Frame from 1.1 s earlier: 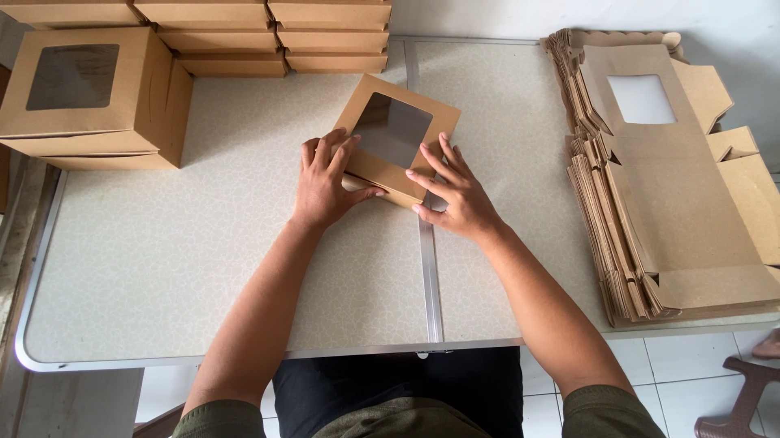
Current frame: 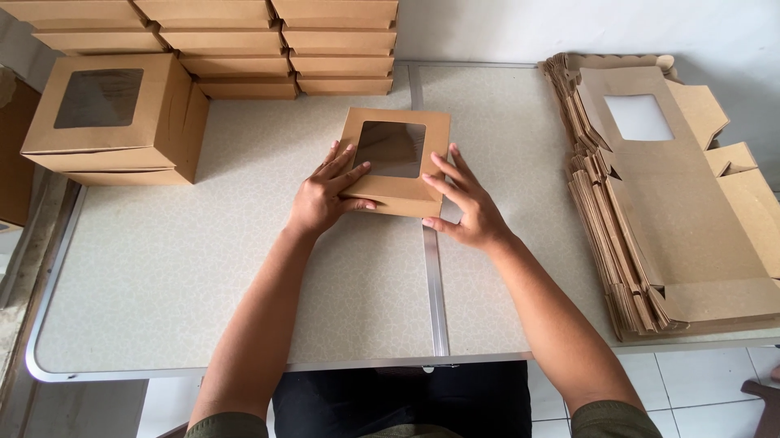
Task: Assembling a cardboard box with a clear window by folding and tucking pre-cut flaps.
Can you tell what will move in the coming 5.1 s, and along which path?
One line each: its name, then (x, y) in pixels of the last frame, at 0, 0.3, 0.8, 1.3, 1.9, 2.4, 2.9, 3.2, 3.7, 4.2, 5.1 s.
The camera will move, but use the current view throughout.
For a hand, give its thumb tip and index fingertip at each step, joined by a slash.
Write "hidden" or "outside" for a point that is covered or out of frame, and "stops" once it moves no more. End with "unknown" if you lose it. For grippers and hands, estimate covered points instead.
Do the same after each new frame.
brown cardboard box with clear window: (392, 161) (395, 156) (400, 159) (417, 189) (427, 195) (432, 198) (438, 196) (437, 194) (443, 191) (378, 167) (395, 167)
left hand: (374, 206)/(370, 166) (379, 208)/(372, 168) (358, 185)/(320, 132) (361, 206)/(347, 157) (376, 212)/(351, 157) (380, 213)/(376, 169) (381, 211)/(379, 169) (380, 210)/(379, 166) (385, 212)/(384, 174) (313, 165)/(342, 185) (349, 177)/(329, 139)
right hand: (420, 219)/(421, 176) (434, 206)/(469, 145) (439, 211)/(470, 145) (467, 200)/(486, 158) (463, 111)/(481, 131) (429, 131)/(443, 150) (366, 154)/(376, 163) (364, 153)/(376, 161) (326, 189)/(323, 131) (450, 202)/(465, 151) (466, 221)/(457, 162)

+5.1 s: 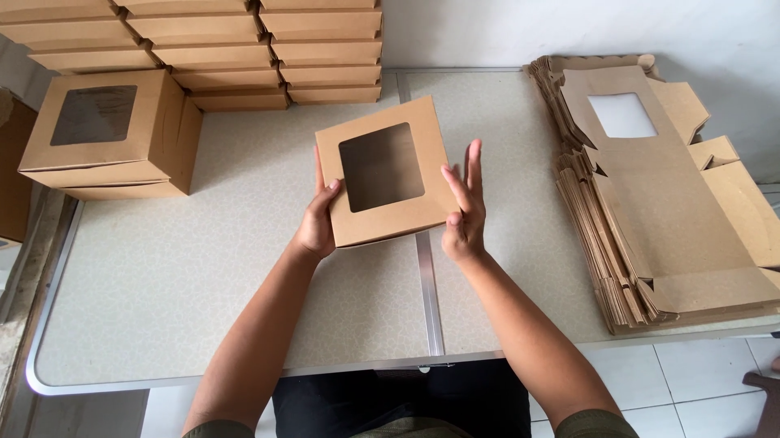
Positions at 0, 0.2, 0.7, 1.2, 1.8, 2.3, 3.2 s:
brown cardboard box with clear window: (383, 172) (389, 176) (385, 169) (353, 163) (67, 105) (46, 115) (48, 107)
left hand: (339, 183)/(319, 146) (348, 186)/(333, 154) (341, 179)/(319, 147) (252, 170)/(294, 138) (254, 168)/(304, 144) stops
right hand: (452, 221)/(442, 164) (459, 213)/(437, 182) (437, 212)/(433, 188) (413, 194)/(421, 164) (120, 149)/(144, 100) (113, 162)/(102, 103) (119, 173)/(102, 97)

